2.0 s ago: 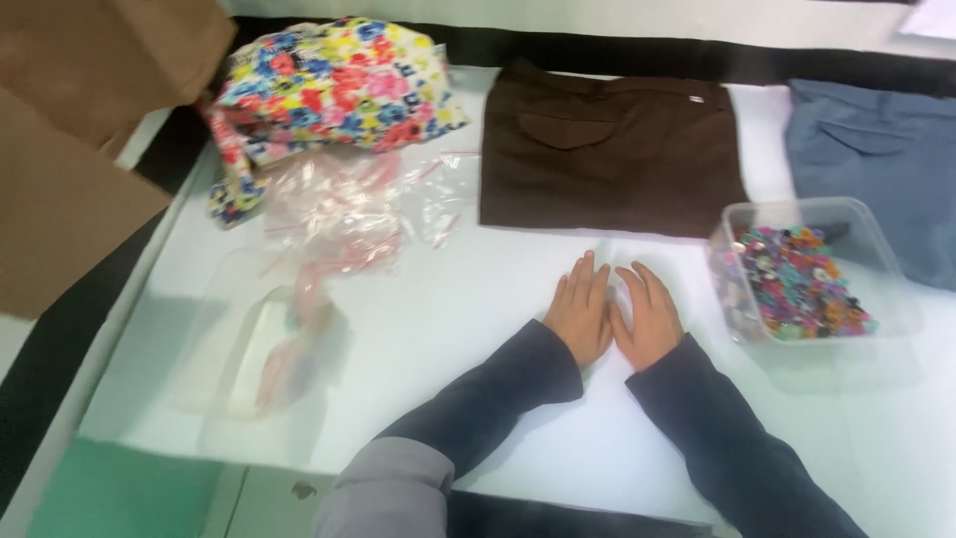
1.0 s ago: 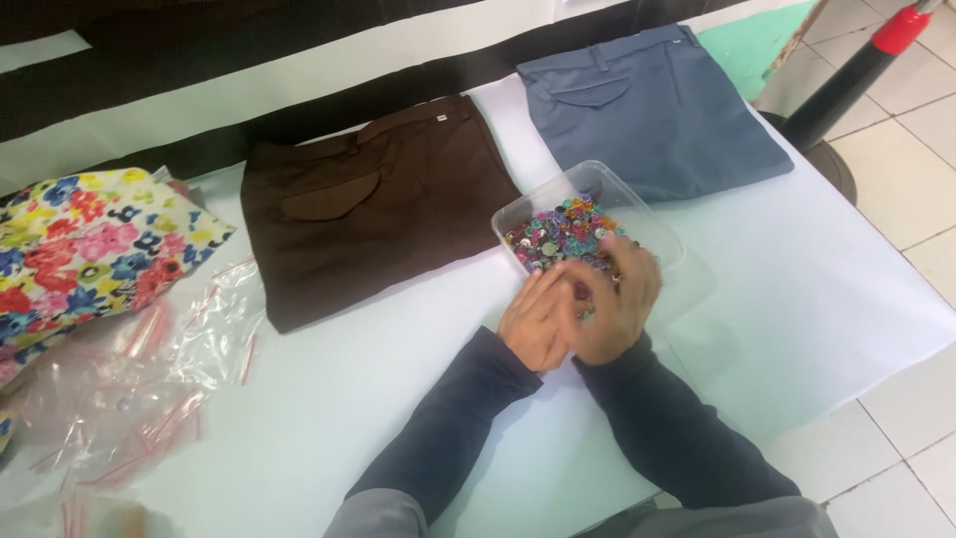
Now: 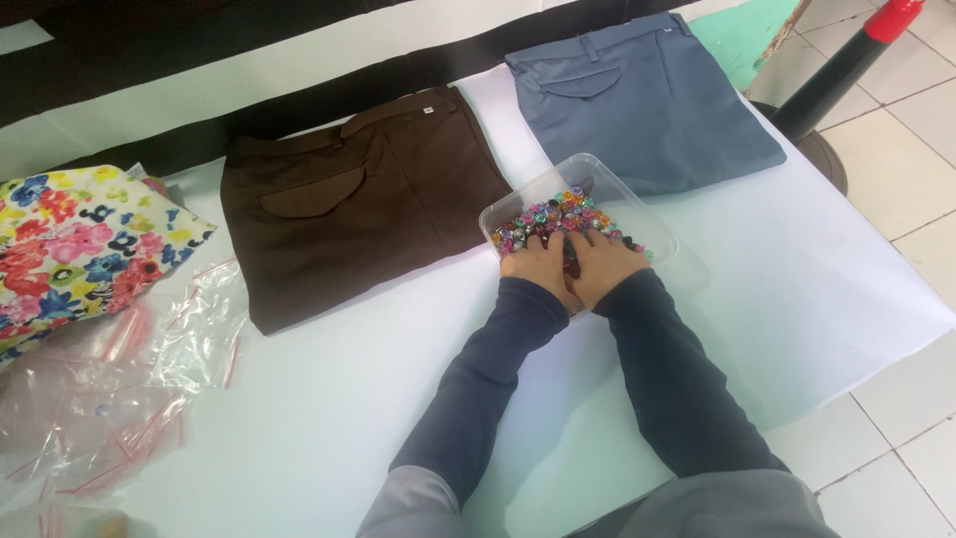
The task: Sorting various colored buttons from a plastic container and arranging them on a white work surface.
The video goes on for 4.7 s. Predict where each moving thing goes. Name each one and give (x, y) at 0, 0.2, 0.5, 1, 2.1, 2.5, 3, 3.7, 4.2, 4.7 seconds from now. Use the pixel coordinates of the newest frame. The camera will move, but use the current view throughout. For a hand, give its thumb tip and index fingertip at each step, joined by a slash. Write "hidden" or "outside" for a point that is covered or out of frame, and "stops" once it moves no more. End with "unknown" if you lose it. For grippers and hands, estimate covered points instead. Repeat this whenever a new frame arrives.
left hand: (573, 300)/(559, 239) (575, 299)/(559, 232) (570, 294)/(556, 237) (565, 277)/(551, 258) (573, 291)/(562, 233) (565, 278)/(563, 244) (557, 263)/(554, 233) (585, 279)/(557, 246) (569, 273)/(552, 257) (556, 262)/(553, 262)
right hand: (566, 274)/(568, 236) (573, 267)/(570, 234) (578, 267)/(570, 237) (573, 260)/(563, 240) (565, 272)/(565, 226) (565, 263)/(567, 236) (564, 253)/(559, 218) (588, 248)/(568, 230) (587, 260)/(566, 230) (576, 255)/(569, 234)

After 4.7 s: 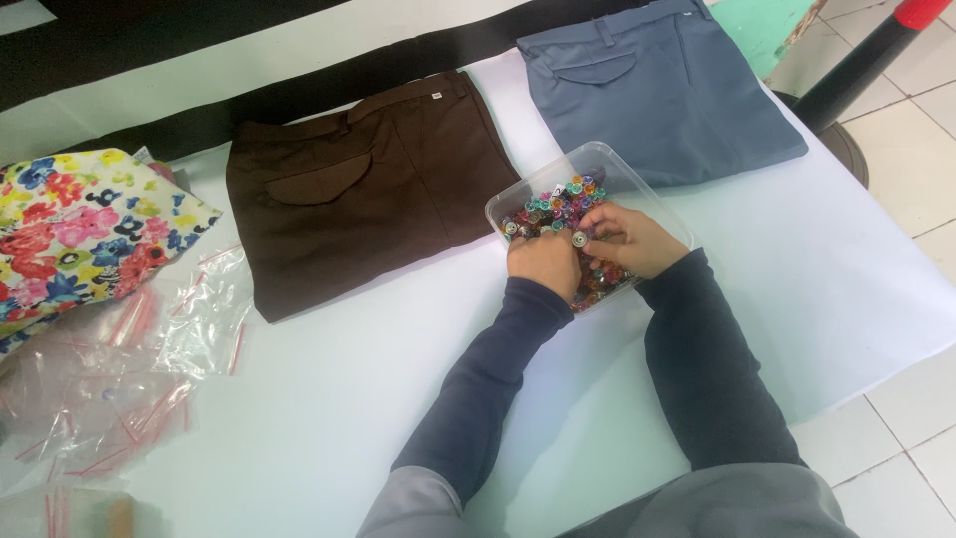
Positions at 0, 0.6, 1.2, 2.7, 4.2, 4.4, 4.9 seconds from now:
dark brown button: hidden hidden hidden (589, 207) (553, 231) (530, 255) (445, 305)
left hand: (565, 253)/(562, 252) (575, 250)/(565, 250) (579, 262)/(574, 224) (577, 234)/(568, 220) (550, 240)/(552, 233) (525, 262)/(528, 258) (445, 314)/(442, 311)
right hand: (586, 246)/(580, 225) (585, 246)/(578, 223) (591, 265)/(576, 229) (576, 218)/(576, 203) (558, 238)/(556, 231) (534, 259)/(531, 254) (454, 331)/(443, 313)

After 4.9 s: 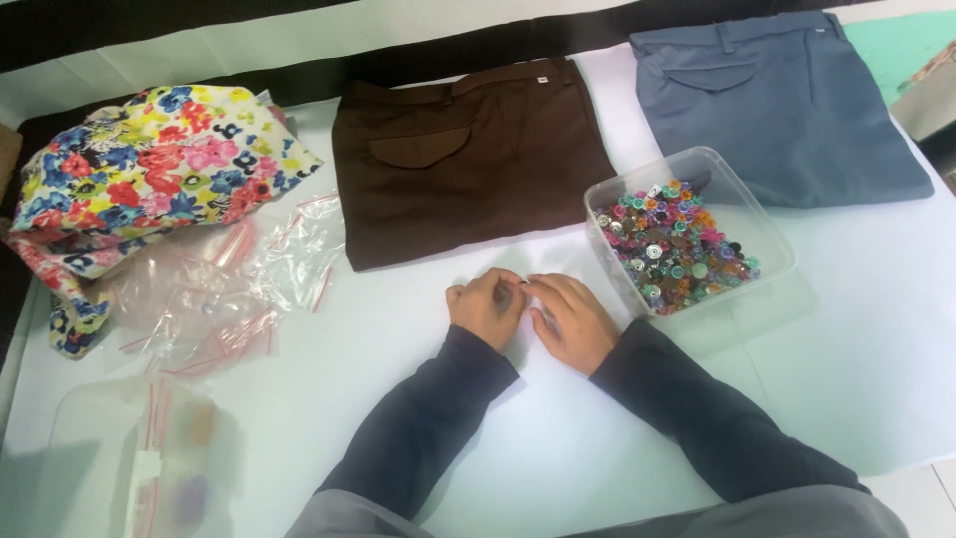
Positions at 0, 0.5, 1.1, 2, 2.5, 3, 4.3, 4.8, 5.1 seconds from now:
dark brown button: (524, 282) (505, 283) (497, 269) (498, 275) stops
left hand: (520, 292)/(518, 289) (503, 292)/(499, 287) (494, 282)/(491, 270) (499, 291)/(490, 274) (496, 290)/(494, 267) (580, 336)/(587, 311) (661, 292)/(635, 259) (648, 271)/(631, 264) (649, 271)/(636, 256)
right hand: (530, 309)/(524, 290) (509, 296)/(505, 279) (503, 276)/(502, 266) (502, 286)/(498, 270) (521, 277)/(513, 263) (604, 272)/(593, 268) (636, 273)/(626, 236) (642, 266)/(630, 237) (647, 253)/(633, 231)

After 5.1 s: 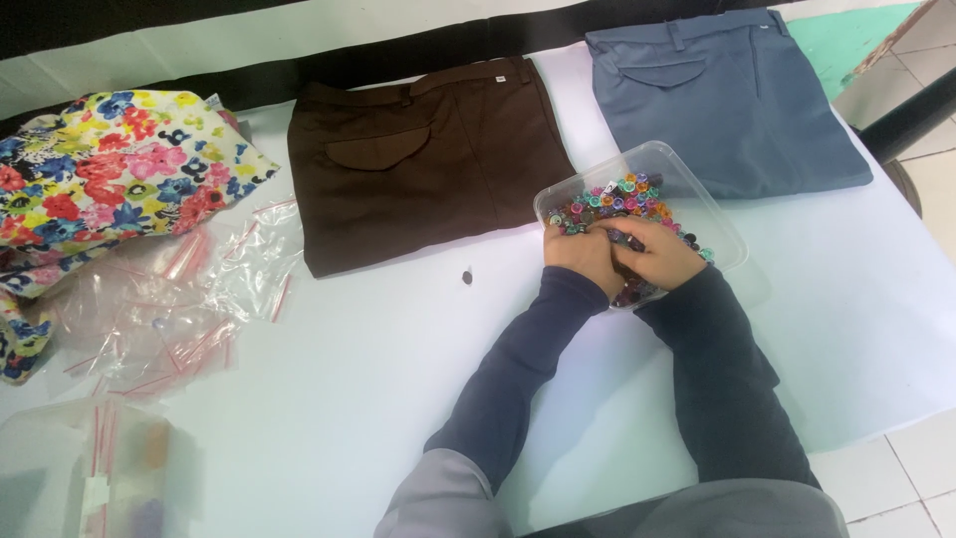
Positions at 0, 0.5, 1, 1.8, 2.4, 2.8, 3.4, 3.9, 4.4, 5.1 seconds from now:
left hand: (609, 264)/(597, 251) (621, 246)/(600, 244) (627, 256)/(605, 243) (622, 239)/(605, 208) (624, 264)/(603, 241) (616, 250)/(607, 250) (619, 207)/(605, 217) (615, 203)/(610, 237) (614, 201)/(608, 247) (607, 197)/(613, 214)
right hand: (607, 246)/(593, 226) (627, 215)/(615, 195) (642, 208)/(615, 197) (633, 190)/(621, 213) (632, 205)/(623, 191) (613, 210)/(607, 219) (631, 220)/(616, 199) (632, 218)/(622, 195) (636, 221)/(623, 190) (606, 249)/(607, 212)

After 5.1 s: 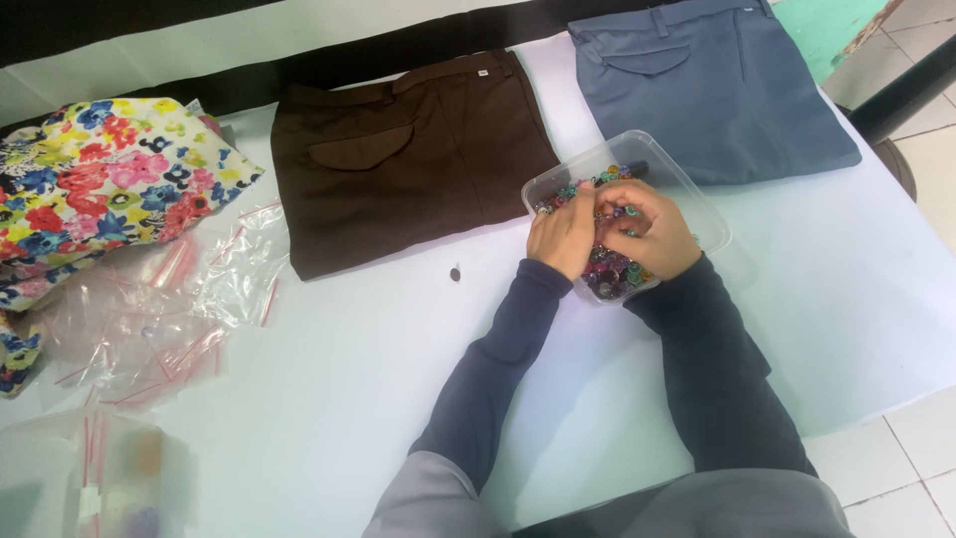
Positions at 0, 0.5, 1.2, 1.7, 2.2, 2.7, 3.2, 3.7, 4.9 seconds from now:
left hand: (589, 187)/(598, 204) (603, 213)/(597, 212) (602, 273)/(591, 247) (596, 228)/(587, 234) (599, 215)/(601, 198) (601, 213)/(596, 196) (627, 226)/(614, 201) (617, 219)/(610, 218) (581, 219)/(592, 198)
right hand: (591, 240)/(591, 203) (611, 204)/(606, 181) (606, 267)/(593, 224) (622, 222)/(611, 204) (628, 210)/(619, 184) (625, 202)/(621, 187) (622, 200)/(631, 192) (623, 198)/(619, 193) (610, 209)/(600, 209)

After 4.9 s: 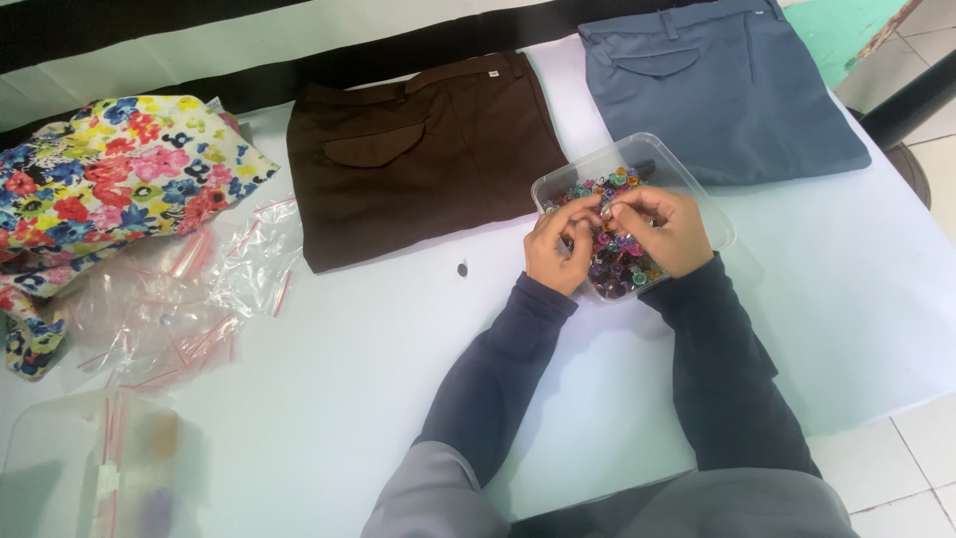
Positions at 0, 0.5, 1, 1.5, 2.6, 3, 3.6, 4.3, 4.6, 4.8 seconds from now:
left hand: (587, 217)/(598, 197) (606, 253)/(588, 223) (594, 250)/(587, 250) (602, 235)/(593, 220) (625, 238)/(601, 222) (623, 240)/(602, 222) (611, 230)/(608, 221) (611, 220)/(606, 210) (610, 222)/(605, 205) (617, 227)/(607, 212)
right hand: (616, 208)/(607, 208) (611, 250)/(594, 213) (613, 240)/(606, 209) (628, 220)/(622, 189) (631, 203)/(619, 194) (628, 207)/(613, 201) (636, 201)/(622, 190) (629, 223)/(615, 196) (623, 213)/(619, 200) (622, 213)/(618, 205)

